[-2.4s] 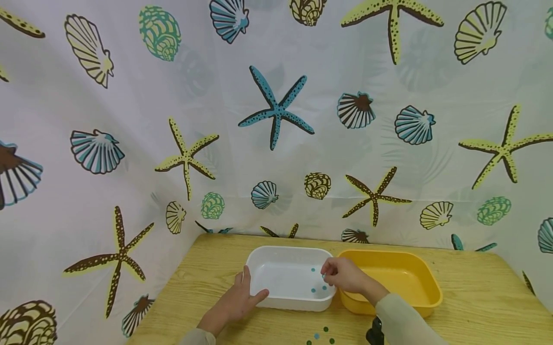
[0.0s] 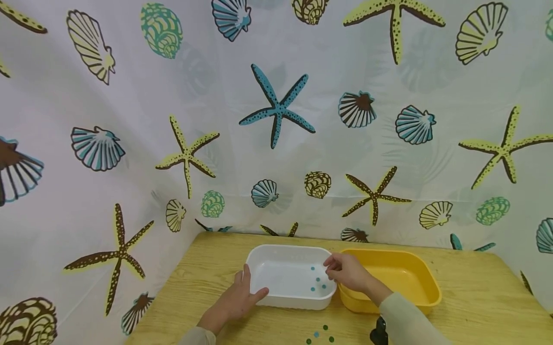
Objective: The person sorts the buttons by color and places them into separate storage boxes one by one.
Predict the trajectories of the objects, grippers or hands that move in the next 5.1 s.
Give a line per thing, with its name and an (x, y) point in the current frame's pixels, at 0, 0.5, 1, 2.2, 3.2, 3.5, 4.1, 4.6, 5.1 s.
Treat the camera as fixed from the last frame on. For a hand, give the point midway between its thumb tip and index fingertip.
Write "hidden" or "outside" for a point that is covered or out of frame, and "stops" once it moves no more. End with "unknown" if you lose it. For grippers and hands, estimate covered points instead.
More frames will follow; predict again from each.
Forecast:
light blue button: hidden hidden hidden hidden hidden hidden (330, 318) (329, 299) (324, 291)
right hand: (305, 260) (304, 283) (305, 317) (301, 329) (305, 328) (308, 323) (310, 301) (309, 285) (303, 276)

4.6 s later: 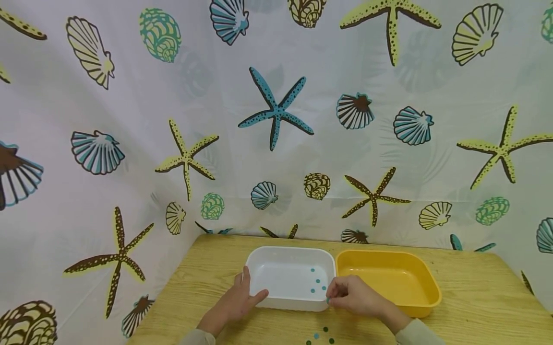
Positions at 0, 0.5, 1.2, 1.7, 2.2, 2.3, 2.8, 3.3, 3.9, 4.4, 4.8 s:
light blue button: (328, 301) (323, 292) (318, 285) (316, 280) (315, 277) (314, 276) (313, 272) (312, 270) (309, 281) stops
right hand: (308, 287) (303, 278) (298, 273) (297, 270) (296, 267) (296, 266) (295, 262) (294, 261) (293, 260) (299, 265) (301, 275)

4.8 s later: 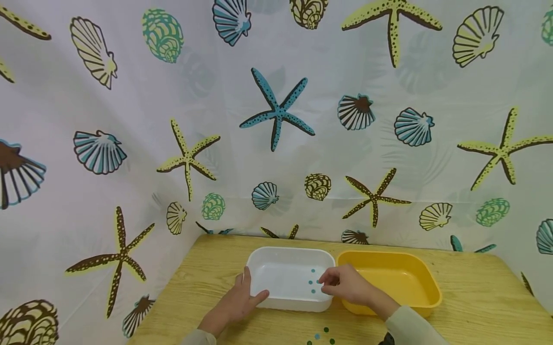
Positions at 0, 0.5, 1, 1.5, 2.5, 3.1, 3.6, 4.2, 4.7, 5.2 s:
light blue button: (317, 335) (317, 335) (317, 335) (317, 335) (317, 335) (318, 337) (318, 338) (322, 334) (325, 331) (328, 309)
right hand: (302, 275) (302, 290) (304, 304) (301, 316) (296, 321) (297, 322) (298, 322) (300, 324) (305, 312) (307, 294)

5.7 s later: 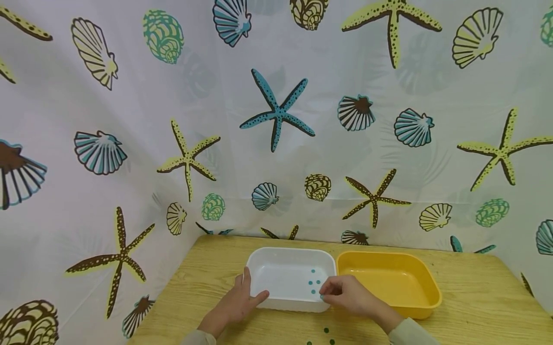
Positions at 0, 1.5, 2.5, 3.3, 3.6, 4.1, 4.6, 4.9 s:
light blue button: (321, 297) (310, 281) (313, 270) (315, 286) stops
right hand: (302, 283) (292, 269) (295, 260) (295, 256) (296, 256) (301, 261) (315, 265) (331, 265)

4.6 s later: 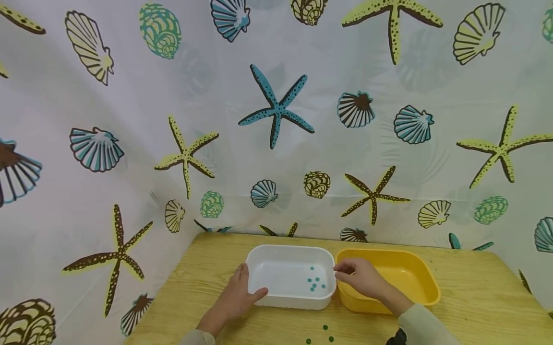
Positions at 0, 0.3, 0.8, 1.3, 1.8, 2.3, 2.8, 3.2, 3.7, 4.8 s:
dark green button: (308, 341) (308, 341) (308, 341) (308, 341) (308, 341) (308, 341) (310, 341) (313, 337) (316, 332) (347, 285)
left hand: (244, 264) (251, 258) (281, 278) (293, 306) (295, 319) (296, 324) (296, 326) (295, 325) (300, 317) (327, 273)
right hand: (314, 262) (330, 262) (363, 263) (386, 268) (394, 271) stops

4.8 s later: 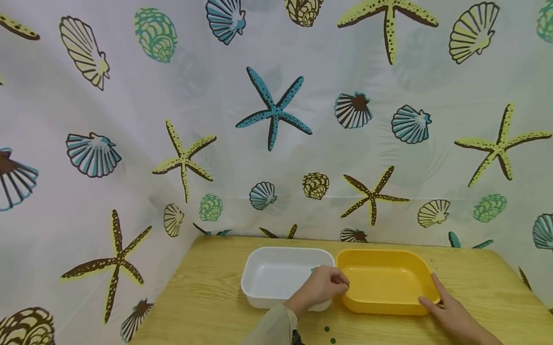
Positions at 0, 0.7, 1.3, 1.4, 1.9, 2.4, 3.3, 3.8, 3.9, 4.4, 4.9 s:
dark green button: (347, 287) (352, 277) (352, 274) hidden hidden hidden (344, 286) stops
left hand: (328, 274) (331, 267) (331, 265) (331, 265) (329, 261) (328, 279) (315, 339) stops

